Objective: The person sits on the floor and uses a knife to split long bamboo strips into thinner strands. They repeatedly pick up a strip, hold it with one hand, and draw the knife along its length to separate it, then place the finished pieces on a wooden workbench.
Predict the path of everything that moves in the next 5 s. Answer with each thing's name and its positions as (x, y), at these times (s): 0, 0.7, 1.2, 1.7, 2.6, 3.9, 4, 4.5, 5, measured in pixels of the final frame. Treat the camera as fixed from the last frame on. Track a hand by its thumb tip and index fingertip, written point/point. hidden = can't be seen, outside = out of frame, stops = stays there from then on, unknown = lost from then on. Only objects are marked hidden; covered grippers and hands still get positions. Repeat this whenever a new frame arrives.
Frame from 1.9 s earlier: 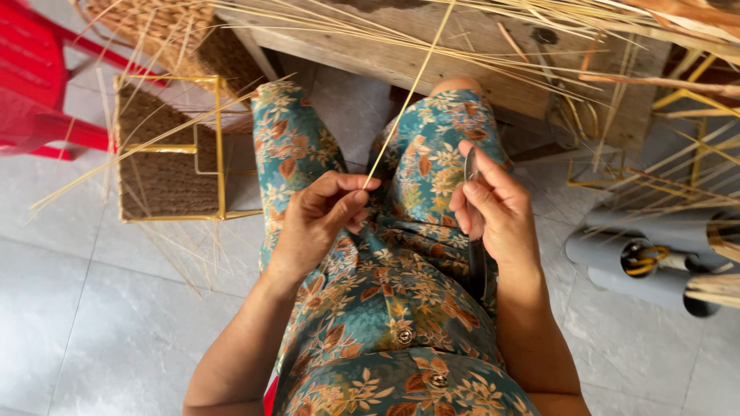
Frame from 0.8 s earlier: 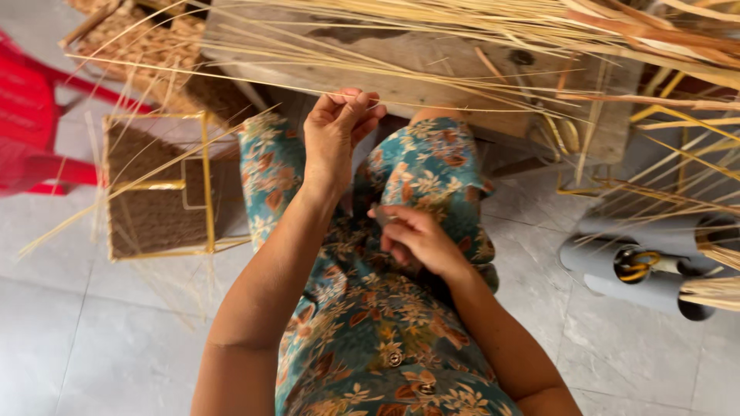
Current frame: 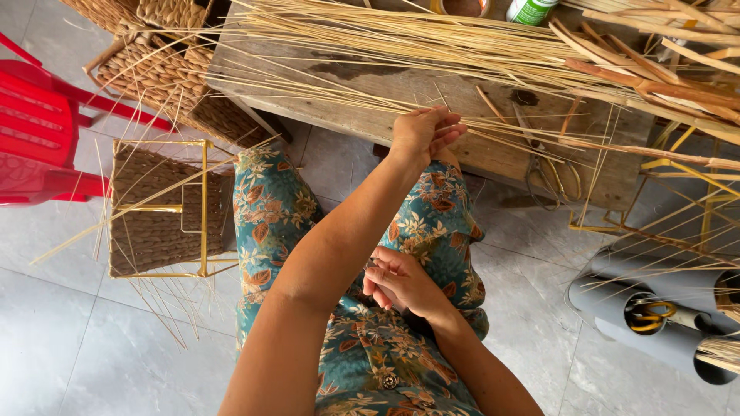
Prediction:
knife with black handle: (393, 291) (386, 286) (396, 290) (400, 291) (404, 279) (400, 327) (412, 328) (451, 384) (446, 387)
long bamboo strip: hidden hidden hidden outside (375, 200) (328, 332) (336, 327) (371, 320) (379, 319)
left hand: (441, 109)/(445, 110) (366, 69)/(367, 67) (350, 62)/(349, 60) outside (269, 309)/(273, 297) (399, 275)/(412, 252) (394, 276)/(407, 248) (405, 314)/(417, 284) (407, 325)/(414, 298)
right hand: (367, 268)/(350, 253) (360, 269)/(347, 267) (361, 270)/(345, 270) (368, 273)/(350, 263) (384, 250)/(377, 208) (381, 314)/(373, 307) (390, 313)/(380, 304) (479, 346)/(444, 263) (464, 351)/(434, 276)

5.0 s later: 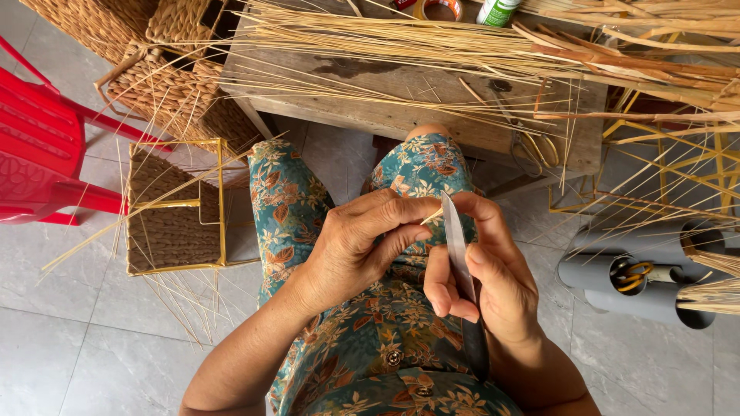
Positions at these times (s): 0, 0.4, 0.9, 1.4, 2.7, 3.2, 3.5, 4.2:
knife with black handle: (465, 283) (464, 286) (466, 287) (461, 288) (449, 290) (437, 281) (436, 279) (441, 262)
long bamboo strip: (405, 233) (422, 226) (432, 223) (429, 220) hidden (341, 259) (353, 234) (409, 160)
left hand: (428, 237)/(435, 206) (427, 236)/(435, 205) (428, 236)/(432, 210) (424, 230)/(424, 213) (413, 203)/(394, 197) (401, 191)/(386, 143) (415, 172)/(417, 168) (408, 184)/(417, 155)
right hand: (478, 246)/(447, 198) (478, 251)/(444, 203) (479, 250)/(444, 198) (469, 247)/(435, 202) (443, 230)/(410, 197) (419, 234)/(392, 208) (415, 228)/(389, 200) (420, 205)/(385, 179)

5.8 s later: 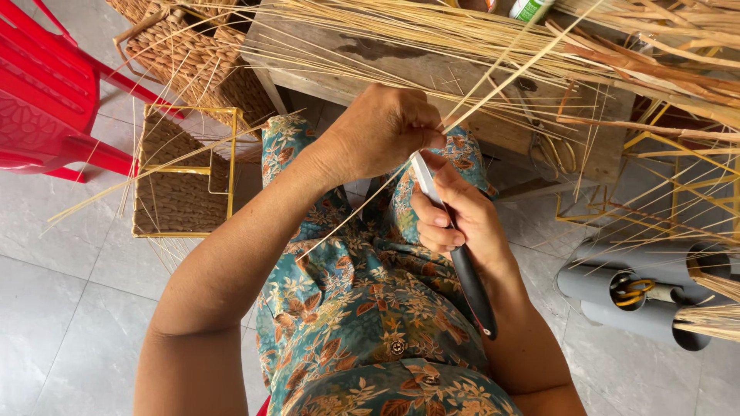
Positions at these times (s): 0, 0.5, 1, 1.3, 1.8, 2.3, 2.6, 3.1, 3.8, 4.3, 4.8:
knife with black handle: (453, 240) (406, 261) (436, 260) (480, 264) (465, 232) (493, 237) (494, 235) (511, 249) (507, 257) (512, 241) (597, 254)
long bamboo strip: (439, 134) (407, 72) (350, 52) (312, 37) (360, 107) (298, 149) (296, 119) (352, 87) (515, 121) (533, 201) (563, 223)
thin split bamboo strand: hidden hidden hidden (324, 54) (383, 111) (415, 115) (424, 113) (496, 106) (484, 85) stops
right hand: (435, 184)/(406, 164) (377, 222)/(357, 213) (410, 230)/(392, 223) (464, 231)/(442, 228) (432, 203)/(428, 209) (464, 208)/(455, 201) (469, 210)/(462, 201) (493, 216)/(490, 207) (500, 239)/(492, 190) (500, 223)/(504, 203) (620, 218)/(626, 208)

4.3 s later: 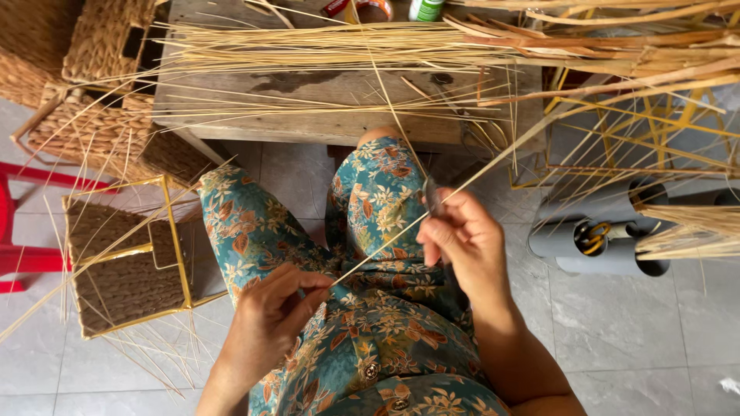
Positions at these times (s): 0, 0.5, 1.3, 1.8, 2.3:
knife with black handle: (445, 237) (530, 223) (431, 292) (400, 264) (415, 258)
long bamboo strip: (451, 194) (487, 206) (407, 217) (353, 224) (382, 224)
left hand: (324, 295)/(328, 283) (271, 333)/(274, 320) outside (339, 235)/(343, 223) (344, 248)/(341, 231)
right hand: (430, 223)/(428, 202) (538, 184)/(541, 173) (422, 261)/(398, 251) (392, 233)/(377, 203) (407, 224)/(393, 205)

